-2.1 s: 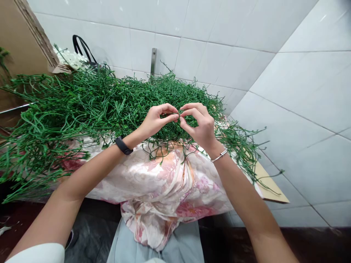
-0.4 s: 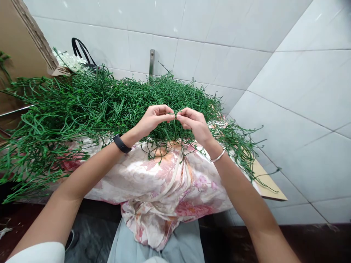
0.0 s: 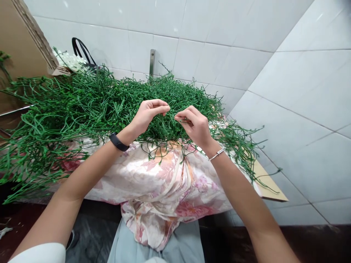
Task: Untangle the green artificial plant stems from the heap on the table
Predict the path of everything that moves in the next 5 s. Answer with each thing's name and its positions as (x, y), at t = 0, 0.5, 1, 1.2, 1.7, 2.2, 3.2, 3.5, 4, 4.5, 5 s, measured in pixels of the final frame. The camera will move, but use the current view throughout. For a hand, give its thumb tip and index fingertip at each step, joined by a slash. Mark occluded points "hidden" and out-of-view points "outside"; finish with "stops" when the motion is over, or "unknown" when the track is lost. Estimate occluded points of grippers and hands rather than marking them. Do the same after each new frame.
green artificial plant stem: (173, 114) (176, 112) (174, 113) (174, 113) (176, 115) (177, 115) (176, 114) (179, 117) (175, 114) (176, 114) (173, 113)
left hand: (170, 108)/(169, 109) (172, 109)/(171, 105) (174, 113)/(174, 111) (175, 114)/(174, 113) (176, 115)/(174, 114) (177, 116)/(177, 117) (176, 113)/(174, 114) (180, 117)/(178, 116) (176, 113)/(173, 113) (174, 110)/(172, 111) (172, 109)/(169, 110)
right hand: (179, 119)/(177, 119) (189, 115)/(186, 121) (176, 119)/(180, 107) (178, 118)/(178, 108) (179, 113)/(178, 119) (178, 114)/(177, 120) (177, 117)/(175, 119) (181, 117)/(185, 126) (177, 117)/(177, 116) (181, 115)/(183, 122) (187, 137)/(190, 140)

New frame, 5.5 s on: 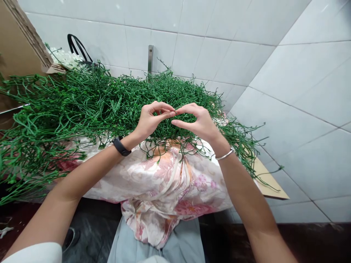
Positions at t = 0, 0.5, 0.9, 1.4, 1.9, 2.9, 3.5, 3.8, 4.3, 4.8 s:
green artificial plant stem: (175, 112) (174, 112) (177, 115) (173, 113) (176, 115) (169, 109) (172, 110) (171, 111) (169, 109) (168, 113)
left hand: (175, 114)/(174, 112) (176, 117)/(174, 110) (176, 117)/(176, 109) (173, 114)/(172, 105) (178, 118)/(177, 108) (166, 105)/(162, 100) (171, 109)/(169, 108) (172, 110)/(166, 108) stops
right hand: (173, 122)/(175, 117) (176, 115)/(175, 116) (179, 116)/(180, 122) (174, 117)/(174, 114) (177, 115)/(179, 121) (190, 121)/(191, 127) (173, 116)/(172, 112) (174, 116)/(170, 113) (174, 114)/(172, 114) (169, 117)/(171, 116)

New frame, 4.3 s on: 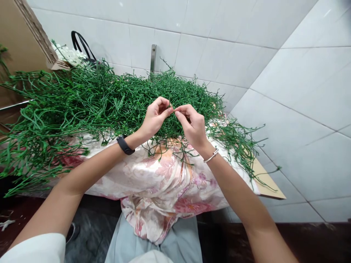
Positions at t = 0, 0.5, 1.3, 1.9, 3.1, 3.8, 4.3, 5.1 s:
green artificial plant stem: (173, 108) (171, 112) (172, 108) (178, 112) (173, 113) (177, 114) (176, 112) (171, 105)
left hand: (177, 108)/(169, 108) (174, 109)/(168, 108) (172, 105)/(169, 106) (179, 118)/(175, 112) (173, 115)/(171, 120) (177, 119)/(175, 116) (176, 115)/(173, 114) (172, 105)/(167, 106)
right hand: (177, 113)/(175, 113) (172, 116)/(174, 115) (189, 134)/(194, 137) (175, 117)/(175, 116) (180, 114)/(174, 115) (179, 112)/(181, 121) (177, 114)/(178, 117) unknown

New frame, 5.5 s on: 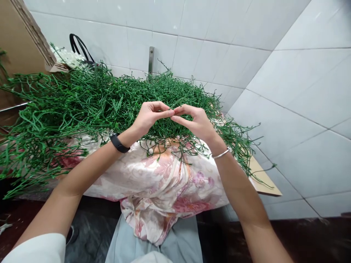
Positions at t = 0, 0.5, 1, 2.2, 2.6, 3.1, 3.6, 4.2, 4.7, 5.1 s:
green artificial plant stem: (174, 110) (175, 107) (173, 108) (179, 118) (173, 116) (174, 108) (174, 110) (178, 113) (172, 111) (178, 113)
left hand: (175, 112)/(170, 112) (172, 110)/(171, 108) (172, 110)/(172, 108) (179, 123)/(179, 121) (177, 120)/(176, 120) (173, 109)/(171, 107) (176, 119)/(172, 110) (175, 117)/(176, 114) (173, 115)/(171, 108) (178, 119)/(176, 111)
right hand: (174, 117)/(173, 114) (177, 111)/(176, 108) (178, 114)/(174, 112) (179, 123)/(194, 123) (183, 131)/(197, 134) (186, 117)/(182, 115) (176, 116)/(174, 116) (179, 115)/(180, 120) (172, 115)/(173, 115) (175, 116)/(178, 122)

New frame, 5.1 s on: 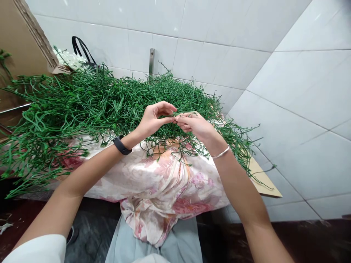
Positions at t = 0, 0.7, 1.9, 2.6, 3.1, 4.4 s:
left hand: (177, 120)/(176, 112) (174, 117)/(173, 109) (174, 114)/(168, 107) (176, 118)/(171, 117) (174, 117)/(171, 116) (172, 112)/(171, 117)
right hand: (175, 117)/(178, 123) (174, 116)/(174, 121) (190, 111)/(190, 116) (179, 112)/(175, 113) (180, 113)/(176, 115) (176, 116)/(173, 113)

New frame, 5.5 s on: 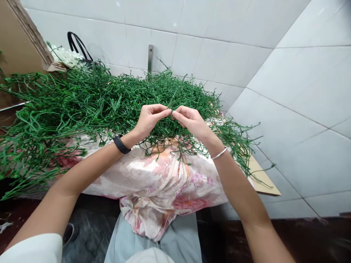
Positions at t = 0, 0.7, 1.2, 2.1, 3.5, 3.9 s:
green artificial plant stem: (172, 111) (172, 112) (171, 110) (173, 112) (180, 118) (172, 109)
left hand: (173, 112)/(171, 115) (173, 113)/(171, 113) (172, 110)/(168, 112) (173, 111)/(170, 113) (177, 121)/(178, 121) (170, 107)/(168, 108)
right hand: (172, 113)/(177, 119) (175, 110)/(176, 119) (174, 111)/(174, 115) (174, 110)/(175, 118) (181, 119)/(190, 123) (191, 122)/(196, 130)

